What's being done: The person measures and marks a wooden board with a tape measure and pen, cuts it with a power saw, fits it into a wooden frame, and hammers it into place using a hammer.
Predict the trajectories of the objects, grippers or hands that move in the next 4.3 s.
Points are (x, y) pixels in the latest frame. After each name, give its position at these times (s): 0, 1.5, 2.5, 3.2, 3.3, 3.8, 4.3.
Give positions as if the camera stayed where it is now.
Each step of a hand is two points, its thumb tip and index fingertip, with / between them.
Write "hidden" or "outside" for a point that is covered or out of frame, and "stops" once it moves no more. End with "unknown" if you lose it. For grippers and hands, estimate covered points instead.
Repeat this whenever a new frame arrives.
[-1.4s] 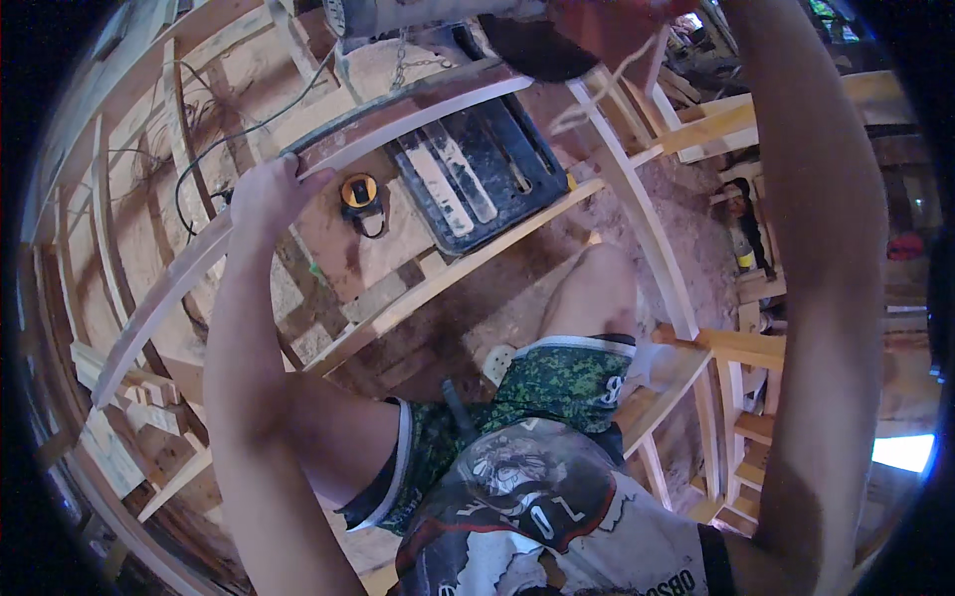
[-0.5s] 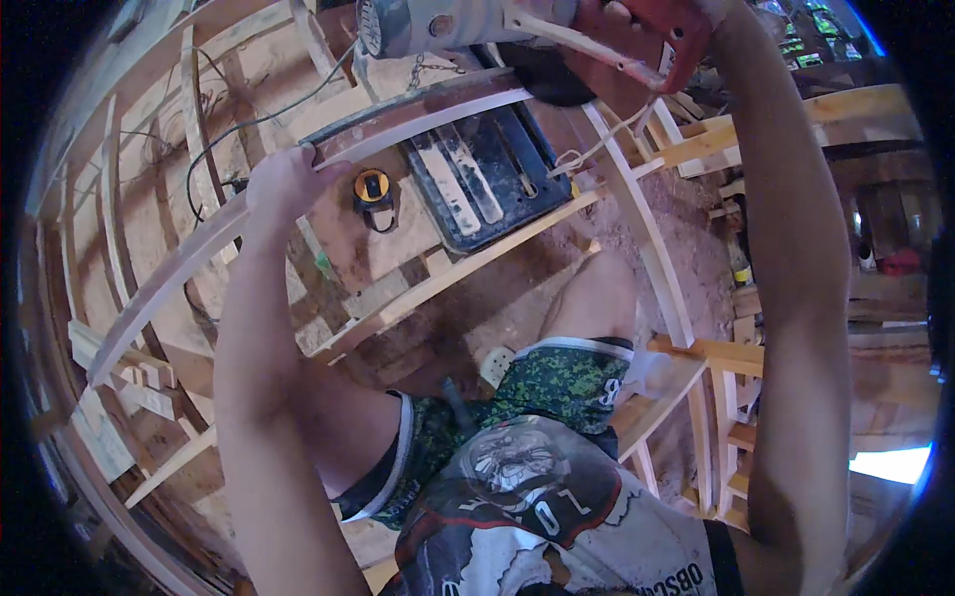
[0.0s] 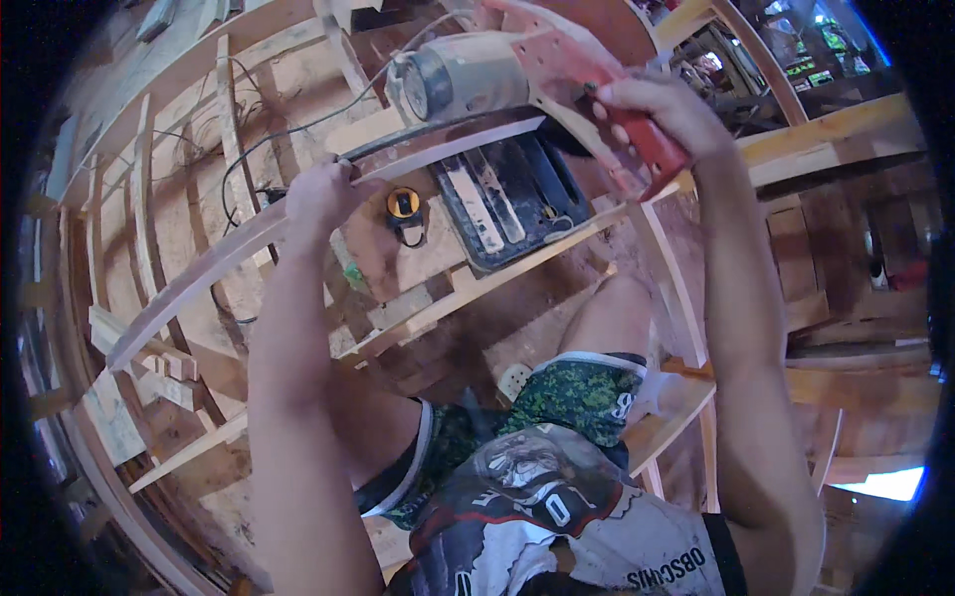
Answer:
long wooden board: (321, 191) (304, 204) (304, 204) (304, 204) (270, 228) (288, 225) (187, 300)
power miter saw with red handle: (537, 77) outside stops
clear pen: hidden hidden (585, 555) (624, 503) hidden hidden hidden
left hand: (386, 180)/(354, 175) outside (554, 583)/(591, 554) (412, 319)/(399, 303) (258, 232)/(266, 237) (256, 213)/(260, 214) (142, 317)/(142, 331)
right hand: (611, 88)/(612, 104) (727, 59)/(669, 29) (590, 508)/(583, 518) (594, 469)/(576, 474) (539, 414)/(523, 406) (530, 290)/(534, 268) outside

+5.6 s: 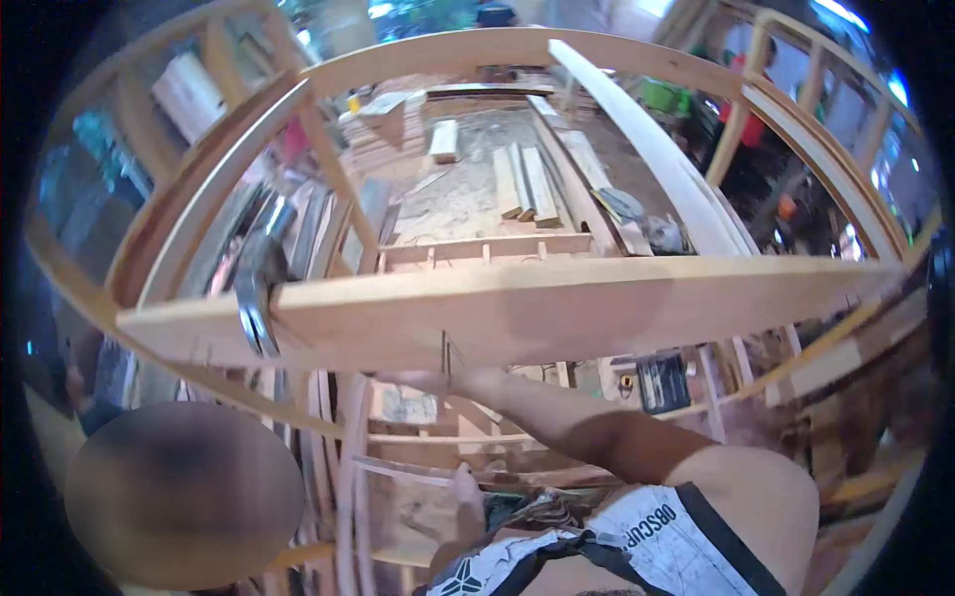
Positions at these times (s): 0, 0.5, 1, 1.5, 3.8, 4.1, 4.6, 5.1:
long wooden board: (477, 483) (445, 449) (478, 449) (479, 466) (595, 313) (590, 311) (601, 314) (589, 312)
claw hammer: (261, 276) (261, 276) (683, 471) (727, 525) (782, 235) (839, 271) (911, 321) (886, 315)
left hand: (470, 457)/(473, 457) (457, 427)/(460, 424) (480, 417)/(476, 422) (480, 433)/(474, 438) (614, 298)/(602, 296) (614, 297)/(600, 297) (614, 295)/(596, 292) (609, 299)/(599, 300)
right hand: (391, 374)/(385, 341) (404, 354)/(398, 333) (659, 441)/(662, 453) (711, 511)/(713, 518) (830, 262)/(839, 264) (883, 235)/(896, 244) (931, 302)/(930, 318) (912, 335)/(911, 343)

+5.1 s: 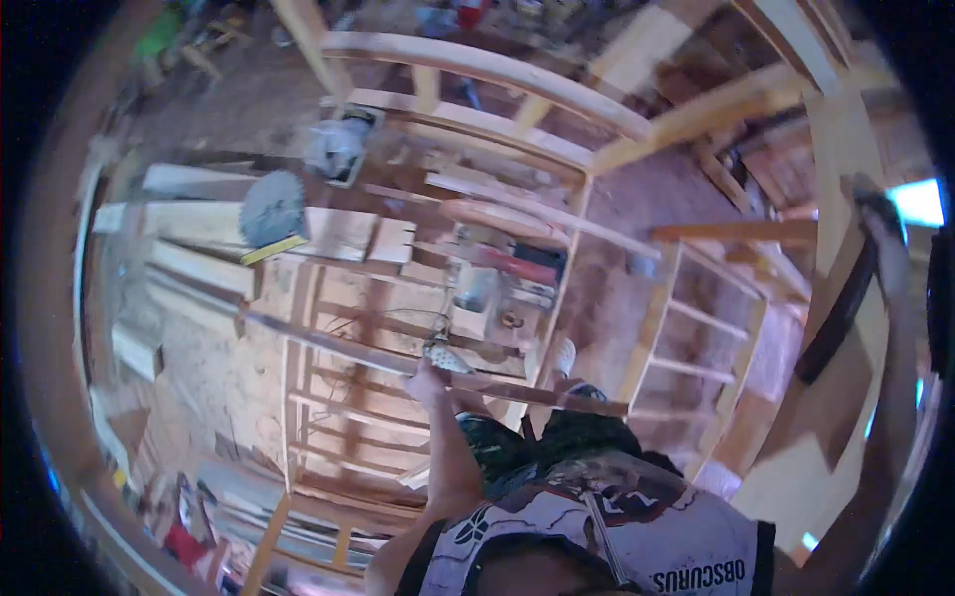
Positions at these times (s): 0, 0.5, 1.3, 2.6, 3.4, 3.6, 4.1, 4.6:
long wooden board: (433, 372) (461, 324) (487, 347) (410, 365) (466, 353) (458, 397) (419, 413) (420, 416)
claw hammer: (854, 283) (832, 282) (801, 271) (800, 247) (876, 455) (795, 474) (671, 501) hidden
left hand: (428, 350)/(420, 353) (463, 308)/(455, 309) (516, 331)/(513, 330) (377, 319)/(363, 317) (326, 298)/(336, 295) (311, 346)/(317, 345) (296, 361)/(299, 364) (283, 358)/(294, 344)
right hand: (875, 210)/(868, 197) (845, 208)/(842, 196) (823, 202)/(831, 196) (820, 179)/(821, 167) unknown

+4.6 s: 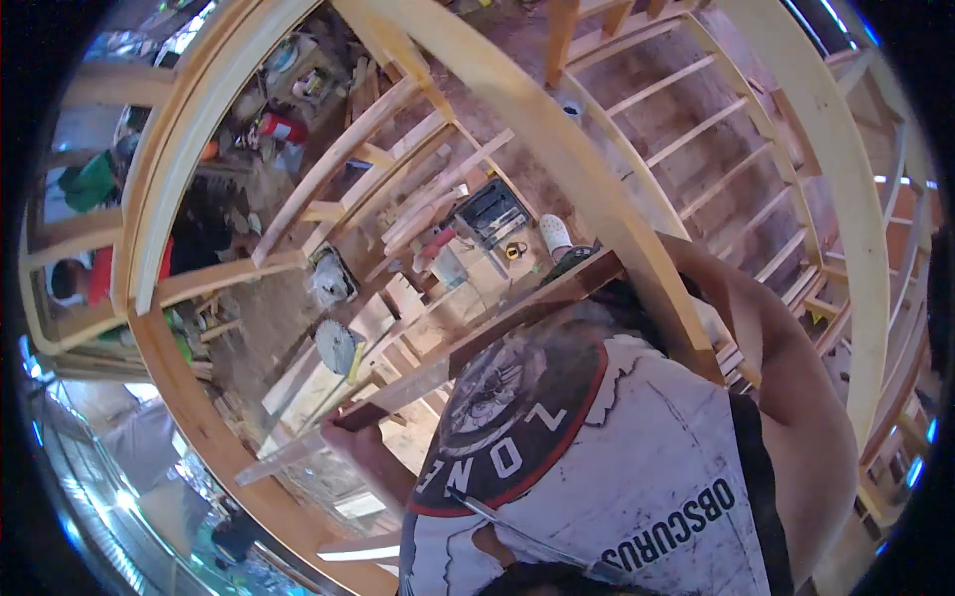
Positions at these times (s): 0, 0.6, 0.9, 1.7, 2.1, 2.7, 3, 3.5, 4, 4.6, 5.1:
long wooden board: (418, 381) (585, 278) (574, 277) (567, 278) (572, 285) (586, 281) (570, 280) (385, 394) (397, 396) (399, 403) (460, 368)
left hand: (329, 406)/(334, 399) (585, 308)/(551, 287) (567, 312)/(536, 296) (566, 320)/(527, 296) (563, 314)/(533, 296) (569, 311)/(538, 292) (559, 311)/(524, 295) (550, 317)/(544, 293) (556, 329)/(546, 313) (529, 353)/(529, 328) (422, 405)/(418, 369)
right hand: (618, 269)/(615, 259) (642, 267)/(637, 258) (634, 283)/(627, 265) unknown

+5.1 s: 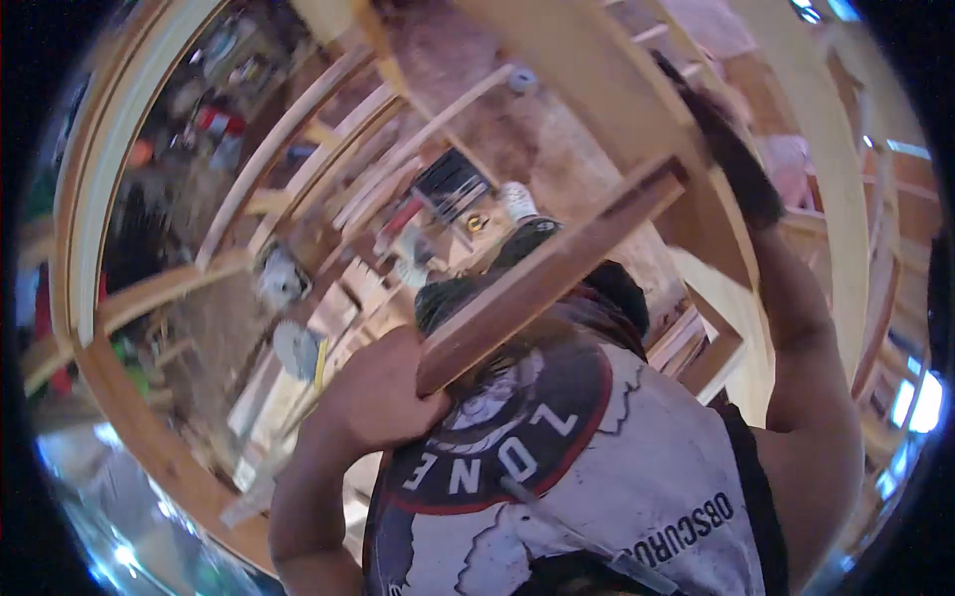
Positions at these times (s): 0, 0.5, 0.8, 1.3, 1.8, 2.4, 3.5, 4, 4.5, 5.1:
long wooden board: (470, 335) (435, 347) (422, 350) (414, 346) (405, 346) (400, 332) (402, 331) (314, 436) (289, 454) (272, 445)
claw hammer: hidden (833, 302) (741, 377) (628, 302) (619, 295) (616, 290) (724, 326) (486, 162) (173, 369) (223, 454)
left hand: (435, 390)/(417, 348) (389, 416)/(375, 378) (389, 407)/(376, 370) (387, 401)/(374, 357) (383, 393)/(363, 353) (381, 387)/(362, 345) (382, 388)/(361, 352) (404, 398)/(394, 370) (226, 488)/(236, 498) (241, 471)/(241, 459)

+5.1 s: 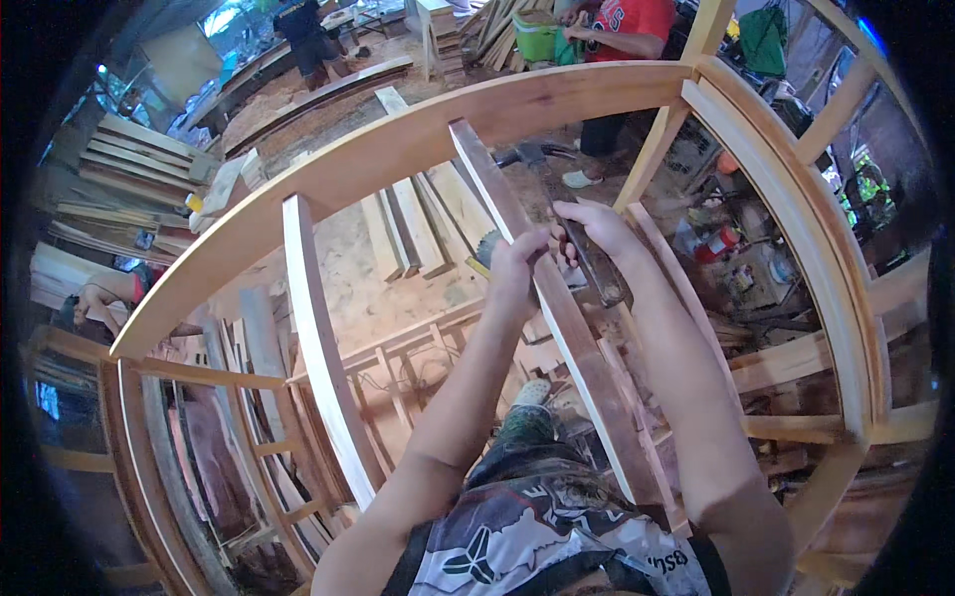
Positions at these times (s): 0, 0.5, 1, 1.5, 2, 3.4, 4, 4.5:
long wooden board: (552, 291) (553, 291) (554, 294) (557, 293) (556, 295) (560, 290) (557, 305) (557, 450)
claw hammer: (564, 216) (564, 213) (565, 214) (576, 296) (575, 298) (594, 295) (609, 281) (838, 394)
left hand: (540, 226)/(549, 234) (548, 231)/(559, 242) (538, 229)/(544, 241) (558, 243)/(557, 252) (560, 238)/(559, 246) (568, 238)/(564, 238) (566, 241)/(568, 241) (455, 193)/(450, 177)
right hand: (558, 200)/(559, 218) (562, 202)/(559, 218) (560, 213)/(554, 222) (552, 261)/(549, 258) (535, 266)/(532, 261) (552, 275)/(547, 266) (608, 281)/(608, 260) (839, 468)/(856, 451)

